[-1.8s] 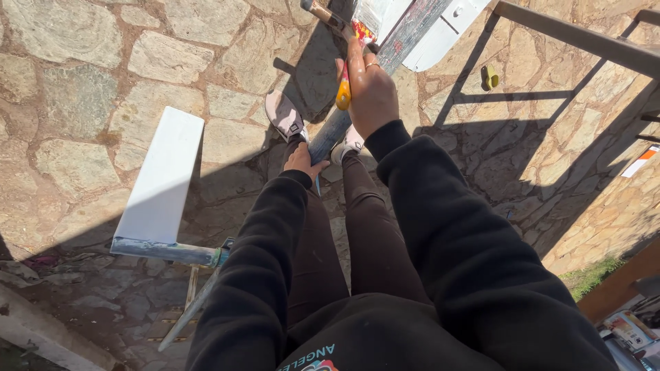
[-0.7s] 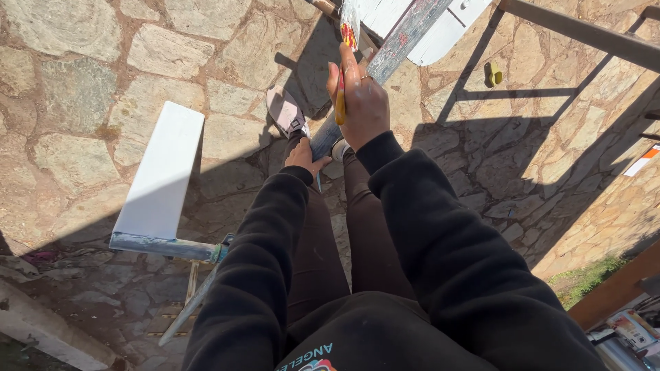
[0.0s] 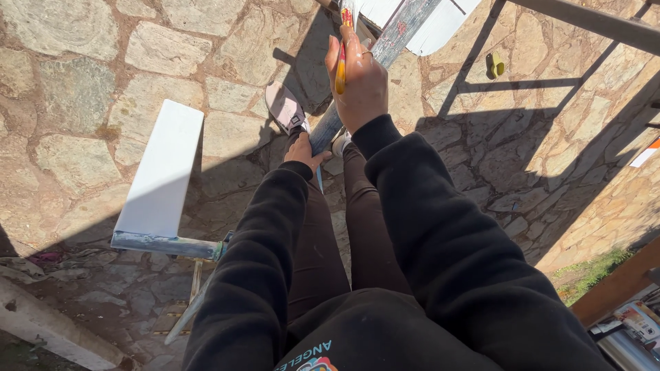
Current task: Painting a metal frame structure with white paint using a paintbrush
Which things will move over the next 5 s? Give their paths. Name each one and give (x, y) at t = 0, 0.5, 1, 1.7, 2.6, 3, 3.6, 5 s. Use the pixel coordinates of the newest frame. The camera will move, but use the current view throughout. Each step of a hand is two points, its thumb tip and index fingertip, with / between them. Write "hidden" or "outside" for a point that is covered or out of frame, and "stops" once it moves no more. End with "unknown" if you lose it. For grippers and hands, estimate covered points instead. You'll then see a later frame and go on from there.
paintbrush with red and yellow handle: (345, 33) (357, 21) (350, 47) outside outside outside outside outside
right hand: (332, 43)/(343, 27) (344, 34)/(357, 10) (338, 60)/(341, 44) outside outside outside outside outside

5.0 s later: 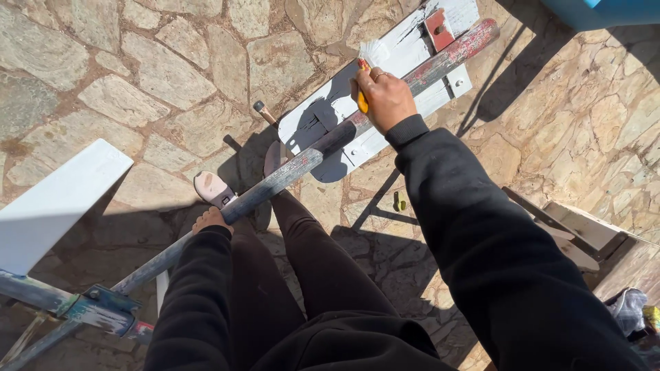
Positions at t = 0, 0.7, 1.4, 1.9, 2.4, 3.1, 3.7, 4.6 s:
paintbrush with red and yellow handle: (365, 74) (301, 138) (372, 85) (365, 120) (417, 141) (393, 142) hidden hidden
right hand: (361, 77)/(363, 70) (297, 147)/(296, 137) (366, 93)/(368, 86) (354, 126)/(373, 113) (413, 129)/(423, 132) (382, 144)/(393, 137) (363, 169)/(366, 162) (412, 154)/(417, 152)

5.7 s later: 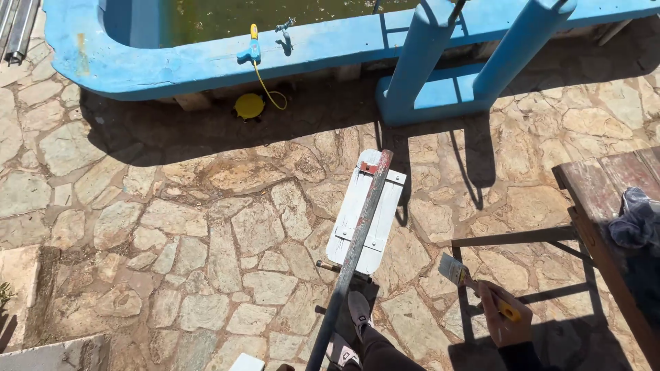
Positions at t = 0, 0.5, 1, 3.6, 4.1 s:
paintbrush with red and yellow handle: (475, 285) (536, 287) (590, 288) outside outside

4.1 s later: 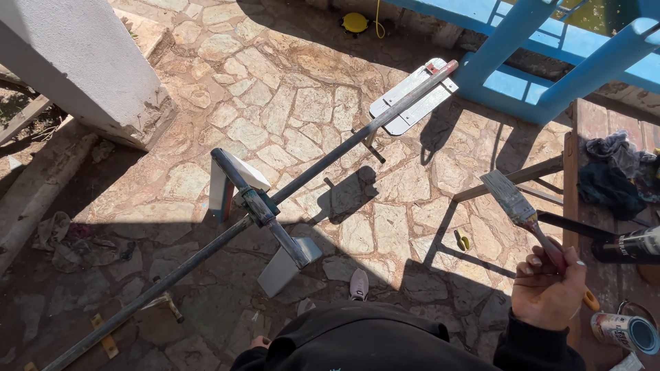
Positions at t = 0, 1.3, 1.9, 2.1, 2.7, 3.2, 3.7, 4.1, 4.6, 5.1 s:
paintbrush with red and yellow handle: (536, 230) (524, 243) (521, 246) (521, 249) (521, 253) (523, 251) (540, 227) (557, 186) (567, 163) (528, 105)
left hand: (280, 337)/(277, 339) (284, 352)/(278, 355) (281, 352)/(276, 354) (280, 352)/(274, 355) (280, 354)/(274, 357) (283, 357)/(278, 360) (298, 343)/(292, 346) (327, 315)/(320, 318) (346, 262)/(338, 264) (341, 208)/(335, 210)
right hand: (570, 251)/(553, 248) (559, 265)/(544, 266) (554, 269)/(543, 274) (555, 272)/(540, 274) (555, 275)/(544, 280) (556, 269)/(548, 279) (574, 243)/(563, 248) (589, 201)/(571, 200) (598, 173)/(579, 170) (551, 107)/(537, 107)

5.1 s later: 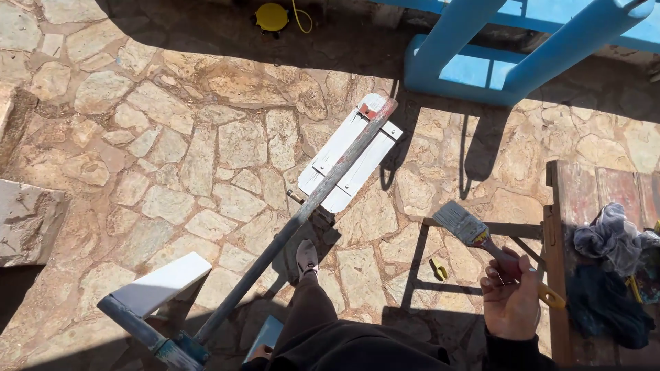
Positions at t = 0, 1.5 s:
paintbrush with red and yellow handle: (491, 248) (335, 127)
left hand: (280, 344)/(273, 345) (305, 245)/(288, 237)
right hand: (524, 260)/(504, 254) (333, 133)/(333, 129)

